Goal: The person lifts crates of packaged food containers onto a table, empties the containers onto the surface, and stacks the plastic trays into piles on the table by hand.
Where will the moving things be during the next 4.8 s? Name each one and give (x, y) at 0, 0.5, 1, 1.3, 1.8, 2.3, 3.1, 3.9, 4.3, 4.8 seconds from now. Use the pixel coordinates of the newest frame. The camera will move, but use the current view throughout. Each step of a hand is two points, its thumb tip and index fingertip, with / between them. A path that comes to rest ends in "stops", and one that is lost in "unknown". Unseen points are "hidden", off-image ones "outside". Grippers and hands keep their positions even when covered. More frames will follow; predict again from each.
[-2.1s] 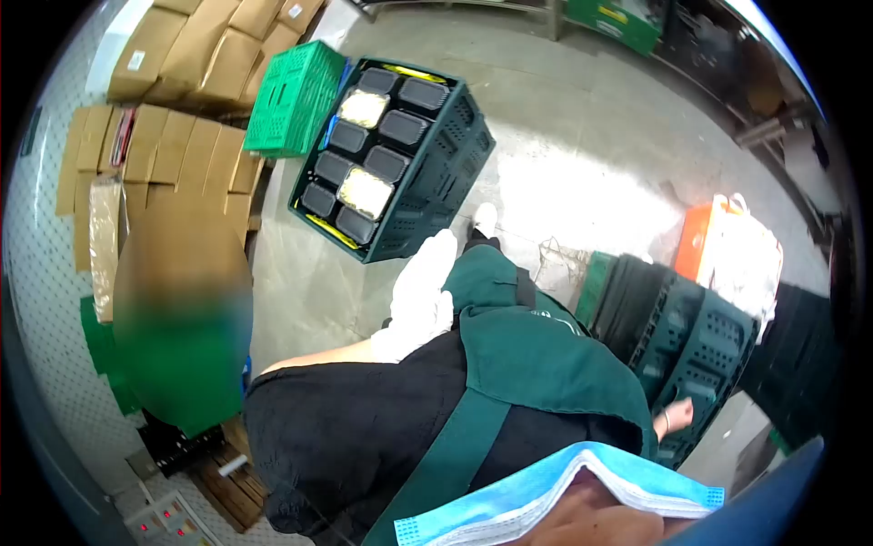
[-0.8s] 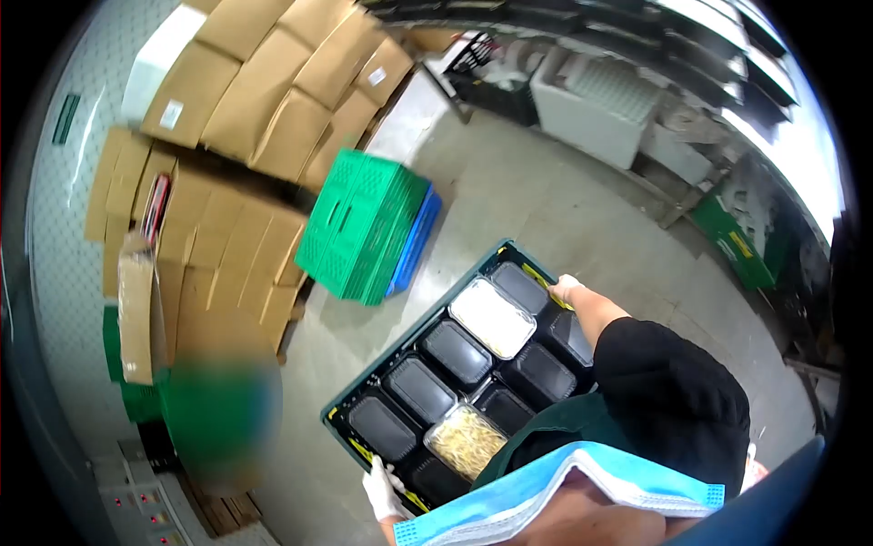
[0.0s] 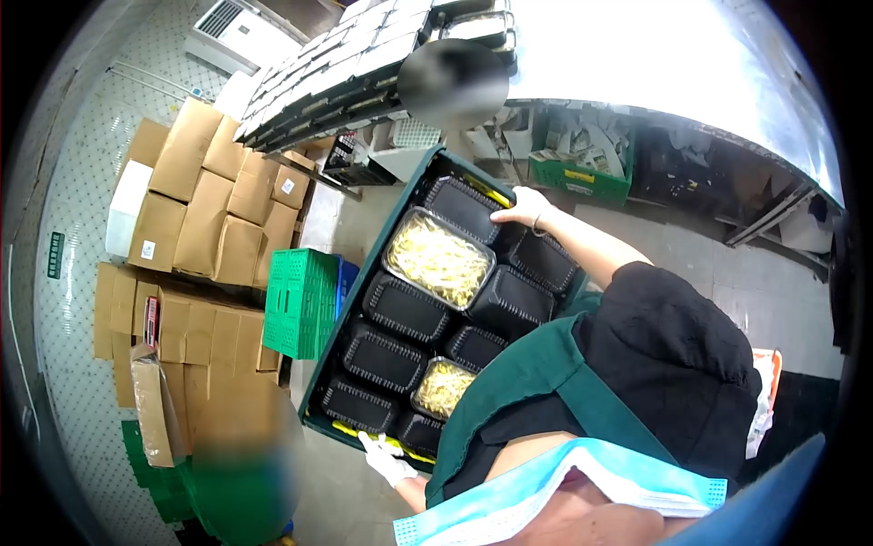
dark green plastic crate: (436, 321) (563, 227) (747, 76) (751, 54) (743, 36) (696, 53) stops
black tray of bean sprouts: hidden hidden hidden hidden (624, 0) (676, 88) (642, 115) (581, 121) (549, 120) (506, 136)
black tray of bean sprouts: (439, 259) (519, 176) (776, 81) hidden (749, 110) (710, 154) stops
black tray of bean sprouts: hidden hidden hidden hidden hidden (763, 95) (753, 170) stops
black tray of bean sprouts: hidden hidden hidden hidden (786, 169) (761, 203) stops
left hand: (362, 437)/(382, 445) (440, 491)/(471, 483) (604, 93)/(623, 143) outside/(605, 7) outside/(631, 4) (647, 26)/(643, 38) (634, 106)/(624, 98) (563, 111)/(554, 109) (537, 110)/(532, 108) (491, 148)/(490, 143)
right hand: (493, 220)/(509, 205) (644, 81)/(628, 65) unknown

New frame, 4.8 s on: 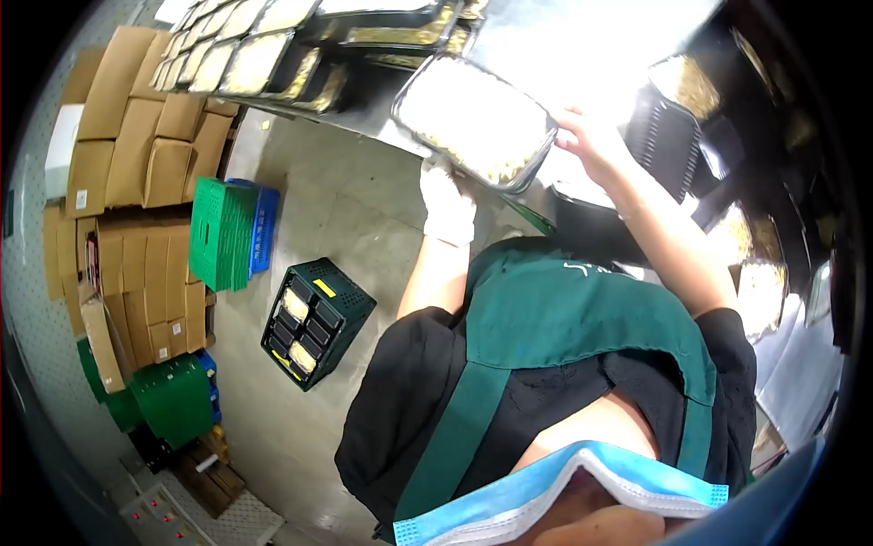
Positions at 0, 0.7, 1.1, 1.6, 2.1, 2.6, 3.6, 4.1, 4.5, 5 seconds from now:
black tray of bean sprouts: (475, 120) (386, 90) stops
black tray of bean sprouts: (593, 218) (560, 130) (436, 74) (333, 59) stops
black tray of bean sprouts: (760, 298) (760, 298) (760, 298) (758, 301) (767, 289) (583, 130) (594, 27) outside stops
black tray of bean sprouts: (664, 143) (664, 143) (664, 143) (664, 143) (617, 130) (569, 202) (577, 72) outside outside hidden
black tray of bean sprouts: (686, 85) (686, 85) (686, 85) (686, 85) (686, 85) (686, 85) (686, 85) (686, 85) (657, 87) (553, 92)
black tray of bean sprouts: (712, 156) (712, 156) (712, 156) (712, 156) (712, 156) (712, 156) (712, 156) (712, 156) (712, 145) (619, 108)
left hand: (444, 145)/(446, 132) (478, 190)/(484, 201) (457, 105)/(464, 88) (308, 82)/(315, 93) (657, 139)/(639, 96) (525, 134)/(531, 166) (560, 70)/(572, 75) (594, 16)/(598, 28) (632, 92)/(627, 94) (582, 123)/(601, 141)
right hand: (566, 114)/(565, 106) (568, 183)/(584, 174) (569, 198)/(582, 179) (761, 329)/(754, 331) (782, 309)/(782, 294) (639, 107)/(635, 119) (659, 50)/(659, 57) outside (692, 146)/(729, 137) (691, 130)/(668, 120)

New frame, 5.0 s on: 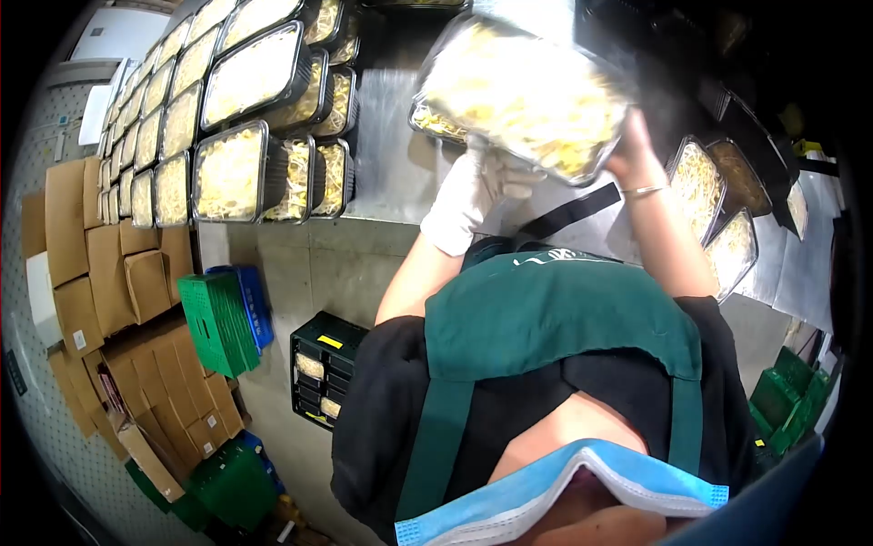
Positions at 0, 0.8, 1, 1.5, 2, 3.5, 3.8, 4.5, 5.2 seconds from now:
black tray of bean sprouts: (693, 188) (690, 197) (659, 133) (404, 0) outside outside stops
black tray of bean sprouts: (730, 254) (730, 254) (730, 254) (730, 254) (733, 256) (601, 223) hidden hidden hidden
black tray of bean sprouts: (443, 120) (470, 135) (470, 135) (386, 65) (469, 23) (469, 23) hidden hidden hidden
black tray of bean sprouts: (525, 96) (485, 92) (480, 96) (386, 44) (454, 9) (454, 9) hidden hidden hidden
black tray of bean sprouts: (737, 175) (737, 175) (737, 175) (737, 175) (737, 175) (645, 190) (646, 198) (557, 191) (437, 78)
black tray of bean sprouts: hidden hidden hidden hidden hidden (744, 162) (723, 141) (574, 138) (374, 39)
left hand: (485, 141)/(513, 148) (505, 117)/(498, 81) (449, 156)/(443, 138) (430, 66)/(441, 58) (482, 12)/outside (615, 195)/(611, 193) (633, 243)/(633, 242) (520, 190)/(530, 179) (490, 158)/(511, 174)
right hand: (610, 90)/(581, 88) (672, 203)/(676, 173) (699, 148)/(700, 122) (412, 58)/(404, 48) (725, 232)/(754, 236) (710, 180)/(707, 169) (699, 168)/(706, 144) (660, 180)/(649, 177) (733, 193)/(755, 184)

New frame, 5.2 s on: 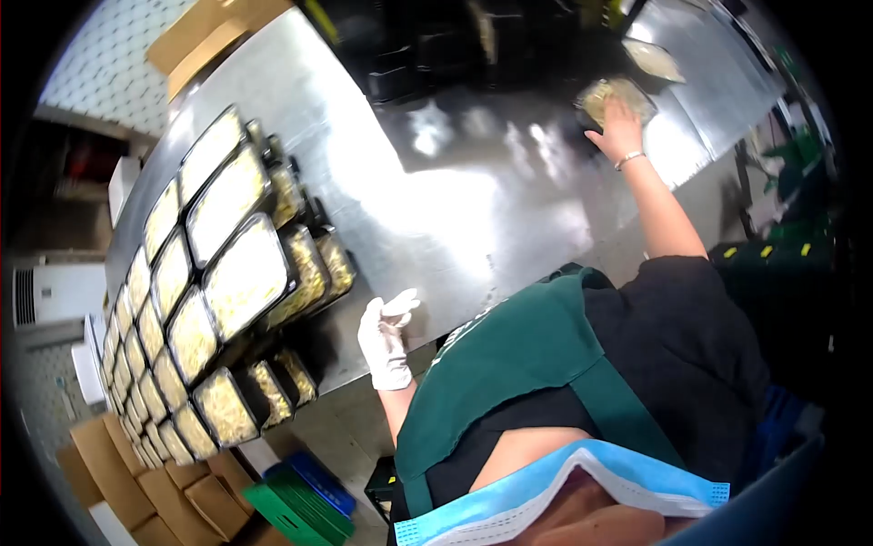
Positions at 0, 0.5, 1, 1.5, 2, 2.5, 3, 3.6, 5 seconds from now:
dark green plastic crate: (464, 38) (464, 38) (464, 38) (464, 38) (464, 38) (464, 38) (464, 38) (464, 38) outside
black tray of bean sprouts: (614, 104) (595, 174) (605, 163) (522, 208) (524, 209) hidden hidden (368, 319) (367, 329)
black tray of bean sprouts: (653, 59) (661, 61) (682, 94) (586, 187) (581, 184) (559, 194) (447, 266) (342, 333) (337, 342)
black tray of bean sprouts: hidden (584, 76) (584, 76) (584, 76) (581, 76) (635, 111) (563, 190) (285, 353) (280, 361)
left hand: (373, 300)/(396, 298) (584, 179)/(586, 192) (602, 180)/(600, 183) (561, 223)/(560, 215) (572, 213)/(567, 211) (555, 229)/(552, 226) (533, 230)/(528, 219) (343, 384)/(344, 376) outside
right hand: (587, 129)/(596, 100) (656, 72)/(666, 59) (714, 105)/(709, 97) (608, 82)/(599, 97) (607, 82)/(592, 46) (677, 92)/(654, 102) (610, 142)/(588, 138) (372, 297)/(356, 259) outside

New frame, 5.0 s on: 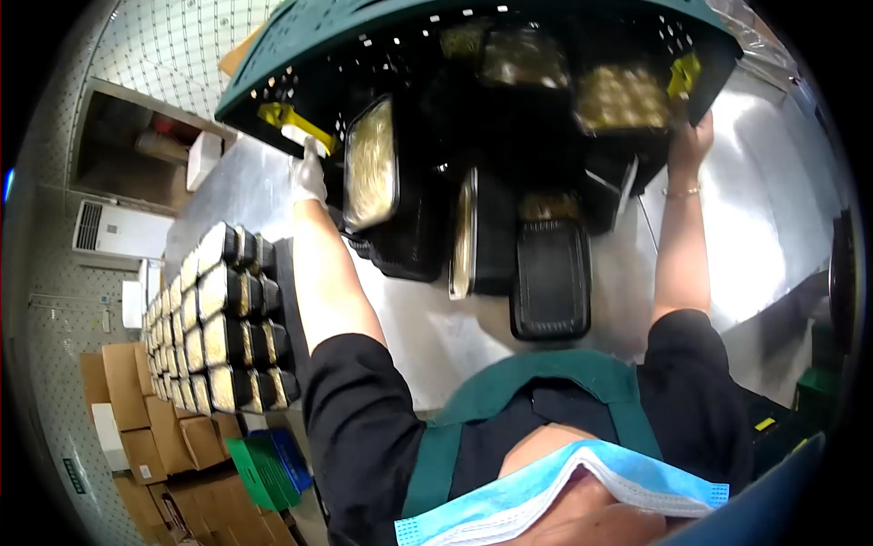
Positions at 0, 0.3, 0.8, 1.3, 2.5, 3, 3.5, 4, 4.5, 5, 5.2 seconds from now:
dark green plastic crate: (484, 89) (494, 146) stops
black tray of bean sprouts: hidden (353, 251) (313, 328) (321, 365) (314, 390) (314, 390) (282, 272) (281, 257) hidden hidden hidden
black tray of bean sprouts: (551, 277) (547, 285) (514, 288) (495, 346) (248, 420) (248, 420) (257, 266) (270, 248) hidden hidden hidden
black tray of bean sprouts: (406, 239) (415, 287) (415, 287) (415, 287) (386, 352) (273, 380) (248, 238) stops
black tray of bean sprouts: (371, 161) (367, 240) (367, 240) (367, 240) (367, 240) (367, 240) (367, 240) (369, 233) (370, 347) (380, 366) (364, 350)
black tray of bean sprouts: (477, 232) (469, 227) (469, 227) (469, 227) (469, 227) (469, 227) (469, 227) (469, 227) (461, 236) (338, 364) (347, 366)
black tray of bean sprouts: hidden hidden hidden (561, 256) (561, 256) (561, 256) (561, 256) (561, 256) (561, 256) (540, 240) (534, 250)
black tray of bean sprouts: (610, 191) (630, 293) stops
left hand: (316, 141)/(307, 152) (341, 231)/(318, 228) (304, 329)/(293, 311) (310, 375)/(326, 375) (294, 415)/(313, 426) (303, 408)/(321, 410) (288, 262)/(295, 255) (311, 266)/(325, 269) (353, 362)/(374, 366) (324, 384)/(347, 374) (334, 385)/(358, 378)
right hand: (678, 103)/(682, 100) (634, 254)/(667, 223) (493, 303)/(534, 269) (571, 365)/(570, 323) (381, 385)/(386, 350) (314, 409)/(285, 391) (266, 254)/(249, 243) (366, 279)/(353, 257) (450, 274)/(480, 238) (514, 278)/(547, 240) (511, 301)/(537, 260)

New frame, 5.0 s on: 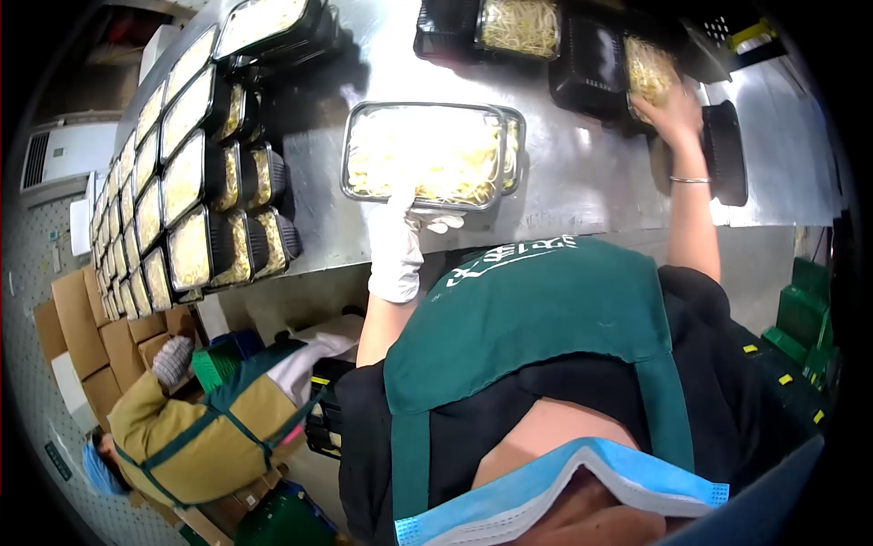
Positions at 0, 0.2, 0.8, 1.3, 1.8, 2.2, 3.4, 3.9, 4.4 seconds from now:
black tray of bean sprouts: (507, 150) (473, 132) (388, 96) (340, 81) (337, 78) (337, 78) hidden hidden hidden
black tray of bean sprouts: (423, 154) (445, 152) (351, 109) (298, 91) (310, 72) (310, 72) (310, 72) hidden hidden
black tray of bean sprouts: (652, 75) (650, 80) (440, 131) (256, 73) (256, 62) stops
black tray of bean sprouts: (724, 153) (724, 153) (724, 153) (724, 153) (724, 153) (724, 153) (724, 153) (722, 140) (642, 115)
black tray of bean sprouts: (445, 27) (445, 27) (445, 27) (439, 12) (468, 103) (455, 114) (407, 139) (363, 125) (363, 125)
black tray of bean sprouts: (520, 27) (520, 27) (520, 27) (520, 27) (530, 79) (540, 86) (322, 147) (298, 139) (298, 139)
black tray of bean sprouts: (589, 66) (589, 66) (589, 66) (589, 66) (589, 66) (589, 66) (583, 63) (581, 134) (585, 167)
left hand: (406, 178)/(430, 173) (431, 176)/(454, 177) (424, 165)/(444, 158) (288, 111)/(309, 100) (486, 72)/(424, 32) (489, 94)/(428, 45) (390, 187)/(405, 183) (513, 200)/(525, 212) (577, 183)/(571, 176)
right hand: (632, 98)/(661, 77) (622, 122)/(652, 90) (521, 187)/(506, 178) (372, 48)/(371, 3) (510, 145)/(502, 97) (556, 135)/(555, 104) (578, 76)/(614, 50) (723, 149)/(740, 145) (671, 165)/(669, 150)

